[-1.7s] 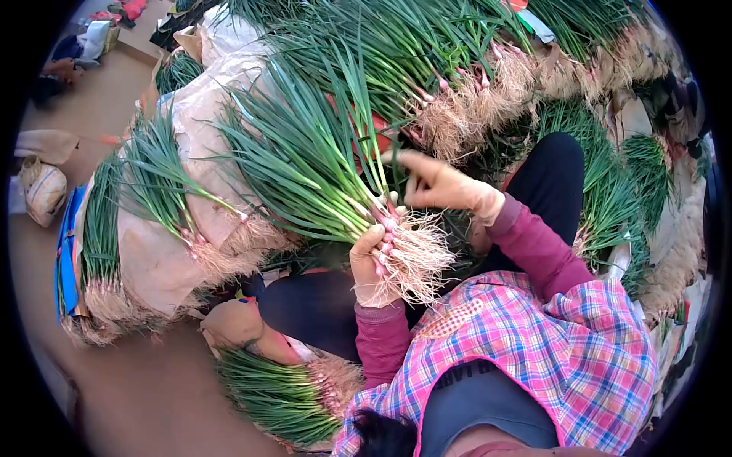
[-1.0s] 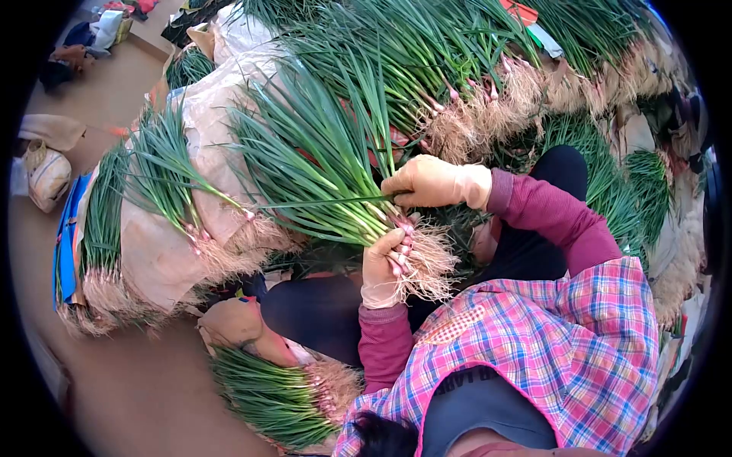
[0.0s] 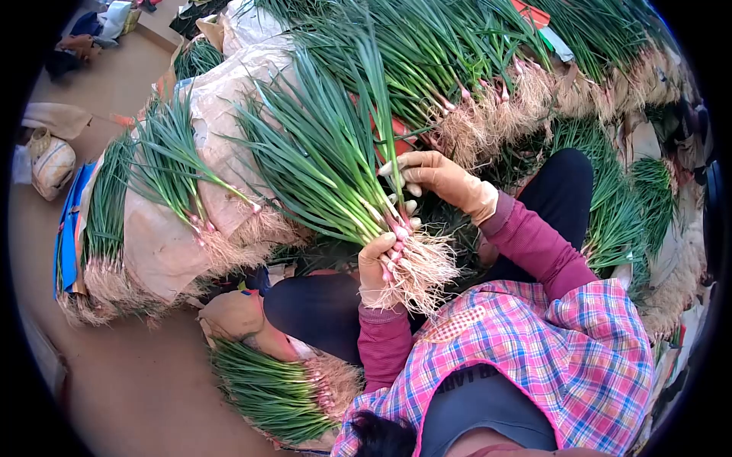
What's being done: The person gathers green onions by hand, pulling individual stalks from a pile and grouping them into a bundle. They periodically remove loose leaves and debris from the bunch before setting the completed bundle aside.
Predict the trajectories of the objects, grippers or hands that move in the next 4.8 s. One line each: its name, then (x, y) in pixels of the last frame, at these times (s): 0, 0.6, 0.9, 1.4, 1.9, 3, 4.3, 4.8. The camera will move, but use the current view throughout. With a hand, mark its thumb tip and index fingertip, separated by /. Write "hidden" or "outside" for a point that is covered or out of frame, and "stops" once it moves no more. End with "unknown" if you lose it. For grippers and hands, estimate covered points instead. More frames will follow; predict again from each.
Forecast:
bundle of green onions: (343, 206) (348, 202) (347, 201) (351, 202) (326, 199) (346, 190) (359, 187) (332, 206)
single green onion stalk: hidden hidden hidden hidden hidden (406, 96) (381, 142) (354, 144)
left hand: (391, 233)/(403, 208) (393, 233)/(405, 209) (394, 230)/(407, 210) (394, 234)/(401, 200) (372, 242)/(365, 193) (403, 218)/(413, 198) (414, 216)/(423, 214) (367, 233)/(367, 199)
right hand: (406, 182)/(384, 175) (411, 195)/(399, 187) (411, 198)/(404, 192) (439, 179)/(436, 164) (478, 231)/(482, 225) (426, 161)/(436, 160) (402, 159)/(401, 160) (412, 154)/(418, 148)

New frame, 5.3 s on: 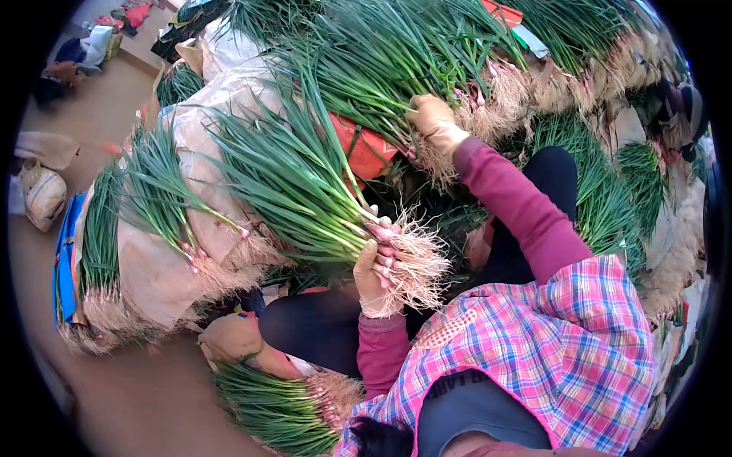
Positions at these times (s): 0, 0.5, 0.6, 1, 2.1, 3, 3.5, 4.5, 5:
bundle of green onions: (325, 215) (325, 209) (328, 206) (329, 210) (328, 220) (317, 216) (323, 217) (325, 215) (336, 204)
single green onion stalk: (383, 97) (423, 71) (517, 51) (479, 72) (339, 172) hidden hidden hidden hidden
single green onion stalk: hidden hidden hidden hidden hidden (363, 103) (363, 118) (436, 62) (601, 166)
left hand: (374, 243)/(372, 211) (376, 239)/(374, 211) (378, 235)/(382, 219) (377, 235)/(379, 214) (381, 238)/(388, 227) (362, 246)/(362, 217) (372, 243)/(369, 212) (373, 242)/(371, 217) (369, 239)/(385, 224)
right hand: (409, 108)/(414, 102) (467, 83)/(461, 78) (555, 105)/(549, 99) (523, 124)/(519, 119) (369, 190)/(362, 192) (385, 117)/(393, 113) (409, 135)/(412, 127) (520, 88)/(497, 76) (573, 200)/(576, 196)

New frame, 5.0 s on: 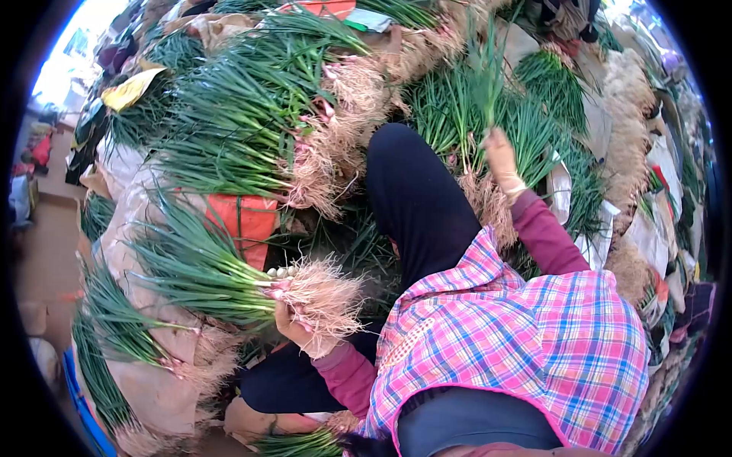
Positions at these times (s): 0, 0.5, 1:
bundle of green onions: (234, 283) (228, 282) (228, 302)
right hand: (476, 146)/(478, 140) (316, 196)/(312, 184) (280, 244)/(281, 236)

